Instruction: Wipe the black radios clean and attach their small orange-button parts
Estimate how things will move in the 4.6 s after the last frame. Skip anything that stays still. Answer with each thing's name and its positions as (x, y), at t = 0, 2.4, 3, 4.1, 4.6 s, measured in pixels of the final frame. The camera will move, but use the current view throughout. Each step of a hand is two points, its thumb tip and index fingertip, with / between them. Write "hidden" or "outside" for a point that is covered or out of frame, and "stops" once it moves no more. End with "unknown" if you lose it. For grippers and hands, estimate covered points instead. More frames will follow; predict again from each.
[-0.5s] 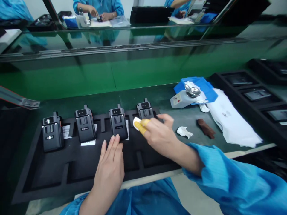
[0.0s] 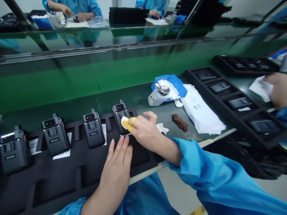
black radio: (15, 151) (9, 154) (5, 144) (7, 146) (8, 147)
small white wiping cloth: (125, 122) (168, 116) stops
left hand: (121, 158)/(131, 146) (22, 166)/outside outside/(1, 156) unknown
right hand: (131, 125)/(129, 127) (147, 136)/(147, 118) (124, 132)/(132, 113) (123, 123)/(129, 115) (129, 128)/(128, 120)

